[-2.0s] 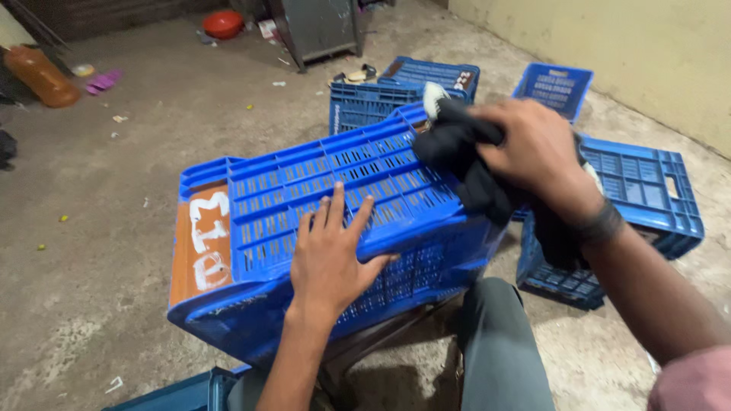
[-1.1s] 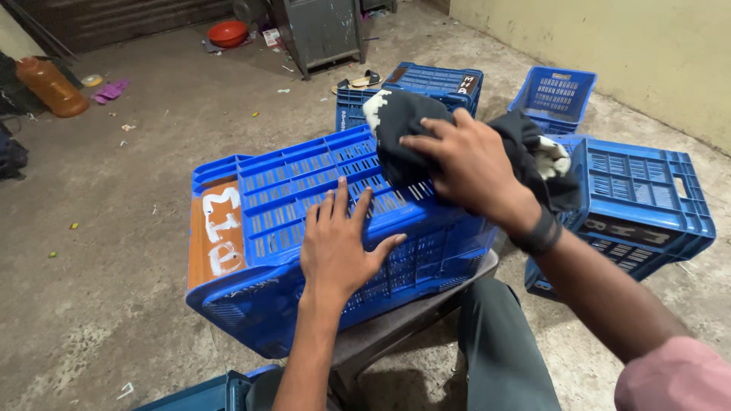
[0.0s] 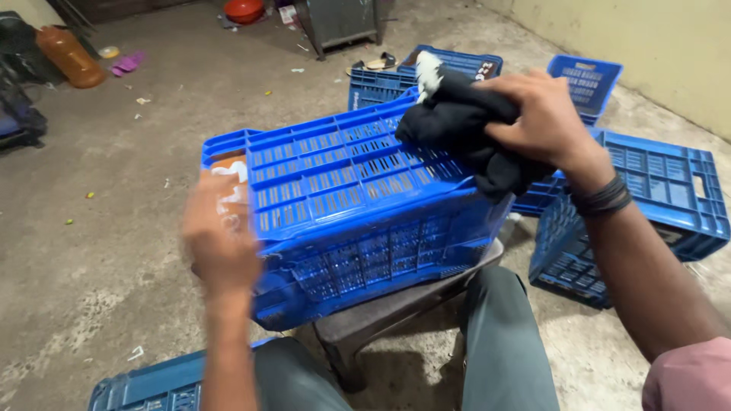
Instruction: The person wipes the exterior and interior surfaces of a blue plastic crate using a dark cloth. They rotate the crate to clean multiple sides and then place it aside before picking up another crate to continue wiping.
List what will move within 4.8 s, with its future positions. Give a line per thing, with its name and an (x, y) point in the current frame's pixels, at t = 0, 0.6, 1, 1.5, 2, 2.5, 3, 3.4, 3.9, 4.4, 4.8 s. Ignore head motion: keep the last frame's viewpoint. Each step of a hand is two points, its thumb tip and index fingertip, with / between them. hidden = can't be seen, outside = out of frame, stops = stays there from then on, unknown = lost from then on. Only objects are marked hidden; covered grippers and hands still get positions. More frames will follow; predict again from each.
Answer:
bright blue plastic crate with orange corner panels: (356, 208) (369, 203) (353, 210) (369, 202) (368, 199) (360, 208) (360, 201) (371, 201) (367, 209) (376, 207) (351, 213)
dark cloth with white print: (471, 126) (308, 202) (431, 157) (260, 217) (285, 160) (449, 141) (393, 161) (316, 156) (478, 124) (323, 160) (392, 172)
left hand: (241, 190)/(231, 173) (216, 195)/(217, 188) (216, 198)/(210, 187) (176, 212)/(210, 195) (210, 195)/(192, 188) (233, 183)/(207, 173) (284, 192)/(242, 166) (269, 194)/(220, 165) (280, 170)/(256, 170) (244, 153)/(248, 143) (209, 170)/(185, 164)
right hand: (489, 129)/(470, 91) (313, 234)/(274, 197) (457, 159)/(440, 122) (260, 246)/(214, 219) (254, 169)/(220, 153) (479, 141)/(469, 107) (371, 166)/(355, 127) (274, 143)/(252, 115) (502, 116)/(510, 78) (279, 175)/(255, 147) (413, 181)/(379, 146)

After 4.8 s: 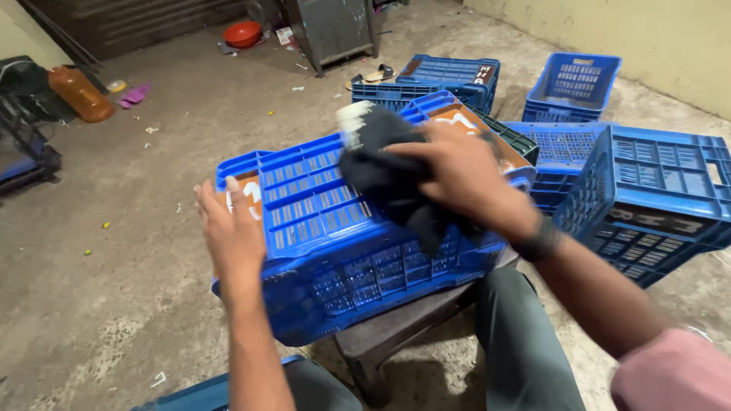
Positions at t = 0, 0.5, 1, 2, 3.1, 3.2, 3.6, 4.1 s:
bright blue plastic crate with orange corner panels: (368, 217) (394, 201) (387, 197) (399, 209) (388, 217) (390, 213) (394, 206) (374, 216)
dark cloth with white print: (405, 174) (428, 153) (412, 174) (316, 169) (456, 157) (415, 178) (357, 206) (497, 146)
left hand: (231, 186)/(207, 182) (213, 214)/(221, 195) (284, 193)/(256, 178) (263, 191)/(215, 179) (271, 188)/(257, 175) (264, 190)/(254, 176) (245, 187)/(253, 184) (274, 187)/(244, 177)
right hand: (426, 181)/(391, 150) (419, 175)/(398, 136) (446, 180)/(408, 148) (249, 183)/(239, 172) (441, 152)/(418, 121) (413, 199)/(382, 163) (376, 226)/(336, 193) (495, 123)/(490, 92)

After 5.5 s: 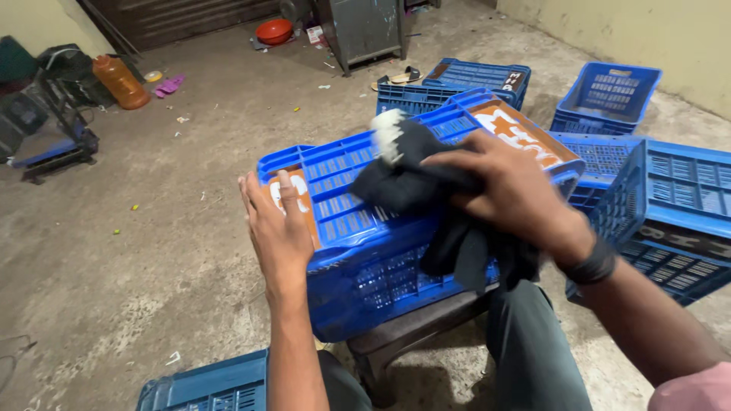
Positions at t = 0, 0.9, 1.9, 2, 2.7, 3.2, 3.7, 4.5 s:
bright blue plastic crate with orange corner panels: (409, 215) (408, 212) (398, 218) (395, 216) (402, 218) (395, 217) (392, 218) (402, 212)
dark cloth with white print: (445, 196) (347, 177) (450, 118) (406, 132) (436, 210) (518, 152) (480, 167) (317, 183)
left hand: (282, 179)/(251, 171) (308, 192)/(242, 156) (314, 185)/(270, 163) (323, 188)/(266, 159) (296, 193)/(274, 194) (328, 208)/(315, 207) (282, 177)/(271, 172) (235, 193)/(213, 174)
right hand: (461, 199)/(432, 162) (284, 189)/(263, 170) (432, 108)/(416, 81) (383, 133)/(360, 108) (462, 225)/(425, 190) (489, 147)/(481, 117) (496, 143)/(494, 103) (269, 168)/(252, 159)

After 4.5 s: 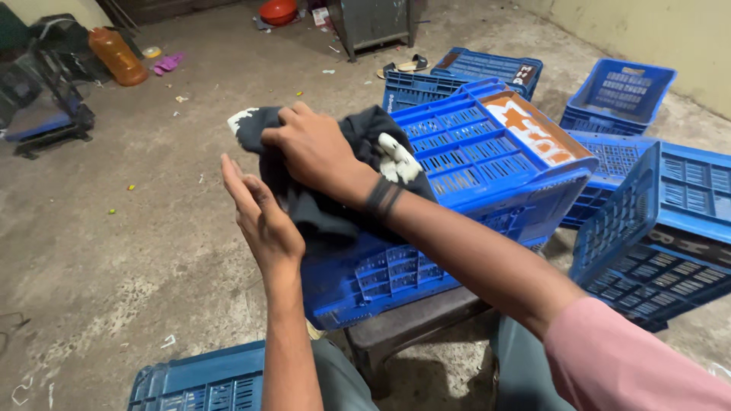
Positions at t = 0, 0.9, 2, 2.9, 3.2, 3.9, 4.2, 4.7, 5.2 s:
bright blue plastic crate with orange corner panels: (425, 205) (408, 211) (410, 209) (404, 199) (411, 202) (445, 203) (445, 205) (425, 209) (436, 207)
dark cloth with white print: (333, 169) (536, 156) (534, 136) (433, 114) (369, 137) (378, 149) (363, 184) (520, 173) (455, 176)
left hand: (250, 176)/(224, 153) (246, 186)/(231, 151) (299, 175)/(249, 168) (356, 192)/(312, 172) (322, 200)/(316, 184) (285, 156)/(263, 138) (244, 172)/(223, 146) (286, 159)/(259, 147) (279, 164)/(258, 147)
right hand: (283, 150)/(266, 139) (551, 127)/(550, 97) (554, 93)/(553, 59) (356, 110)/(355, 108) (310, 159)/(297, 148) (333, 128)/(313, 101) (336, 206)/(299, 189) (524, 149)/(520, 105) (427, 140)/(413, 106)

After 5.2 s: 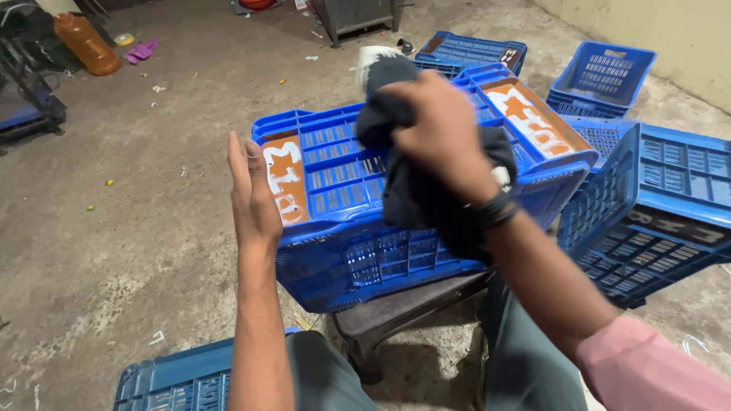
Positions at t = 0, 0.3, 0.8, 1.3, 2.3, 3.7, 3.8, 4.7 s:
bright blue plastic crate with orange corner panels: (413, 192) (423, 192) (415, 190) (419, 189) (423, 188) (407, 198) (413, 200) (394, 198)
dark cloth with white print: (432, 160) (335, 190) (330, 156) (374, 191) (319, 210) (420, 114) (367, 139) (468, 137)
left hand: (251, 151)/(232, 136) (220, 158)/(215, 139) (247, 161)/(214, 134) (214, 164)/(206, 144) (184, 174)/(241, 132) (273, 157)/(252, 153) (267, 158)/(246, 155) (237, 163)/(228, 157)
right hand: (403, 124)/(387, 90) (294, 213)/(267, 193) (278, 138)/(254, 126) (377, 205)/(336, 180) (317, 219)/(279, 190) (391, 122)/(359, 94) (335, 151)/(298, 130) (471, 156)/(472, 92)

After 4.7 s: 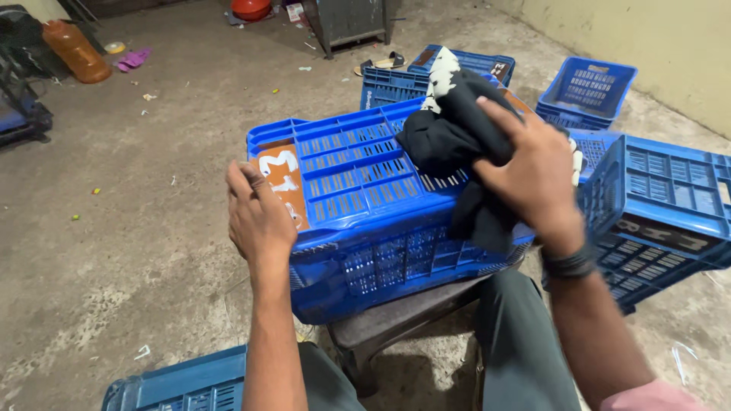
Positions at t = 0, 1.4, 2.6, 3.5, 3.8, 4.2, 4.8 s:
bright blue plastic crate with orange corner panels: (397, 203) (416, 199) (409, 193) (392, 169) (371, 135) (411, 102) (432, 233)
dark cloth with white print: (474, 143) (358, 198) (614, 215) (608, 233) (538, 250) (445, 282) (591, 244)
left hand: (246, 166)/(235, 160) (222, 182)/(187, 169) (207, 249)/(232, 235) (217, 222)/(249, 211) (194, 122)/(232, 125) (395, 128)/(383, 103) (351, 281)/(303, 269)
right hand: (477, 161)/(479, 99) (372, 216)/(324, 188) (645, 250)/(652, 221) (604, 183)/(596, 180) (550, 209)/(543, 208) (468, 250)/(464, 242) (585, 267)/(576, 263)

